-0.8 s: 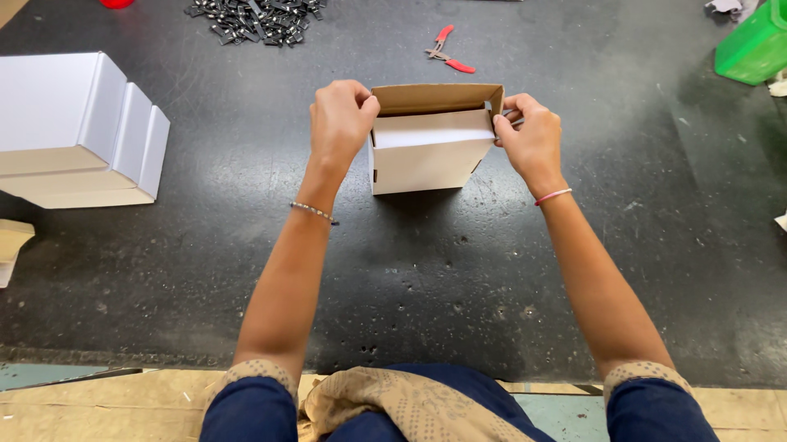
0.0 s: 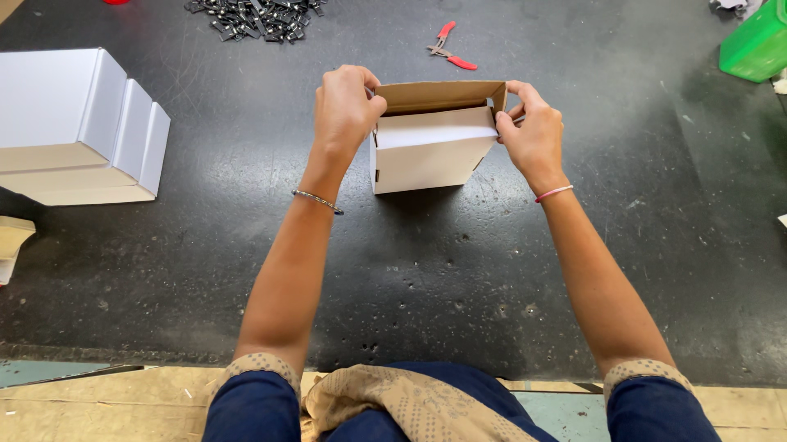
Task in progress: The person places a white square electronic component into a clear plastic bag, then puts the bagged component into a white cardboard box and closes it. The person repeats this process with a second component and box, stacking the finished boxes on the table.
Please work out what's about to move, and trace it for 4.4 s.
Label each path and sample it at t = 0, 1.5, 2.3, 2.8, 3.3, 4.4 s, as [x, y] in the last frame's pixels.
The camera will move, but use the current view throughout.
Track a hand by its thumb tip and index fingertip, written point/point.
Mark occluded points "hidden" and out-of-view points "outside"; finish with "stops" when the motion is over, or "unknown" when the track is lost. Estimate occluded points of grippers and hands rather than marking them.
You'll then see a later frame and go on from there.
white cardboard box: [435, 139] [443, 202] [4, 64] [20, 88] [26, 95] [94, 132]
stack of white cardboard boxes: [76, 129] [76, 129] [76, 129] [76, 129] [76, 129] [133, 207]
left hand: [373, 100]/[376, 91] [384, 239]/[404, 210] outside outside outside [41, 154]/[83, 150]
right hand: [502, 114]/[506, 85] [514, 182]/[481, 197] [87, 58]/[99, 49] [90, 103]/[122, 95] [113, 98]/[138, 98] [179, 164]/[191, 146]

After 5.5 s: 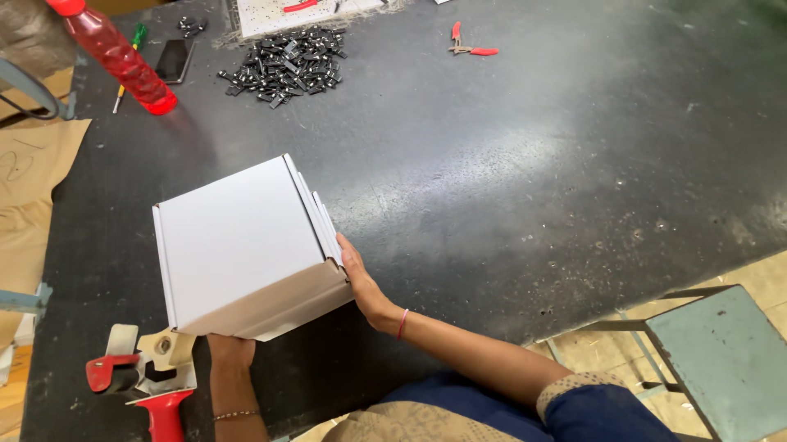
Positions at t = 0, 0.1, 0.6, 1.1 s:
white cardboard box: [246, 248] [246, 248] [260, 242] [276, 232]
stack of white cardboard boxes: [293, 307] [293, 307] [301, 307] [316, 301]
left hand: [213, 299]/[227, 283] [214, 299]/[227, 283] [235, 305]/[244, 291] [236, 307]/[250, 289]
right hand: [347, 254]/[339, 236] [348, 254]/[339, 236] [356, 254]/[344, 240] [365, 255]/[350, 245]

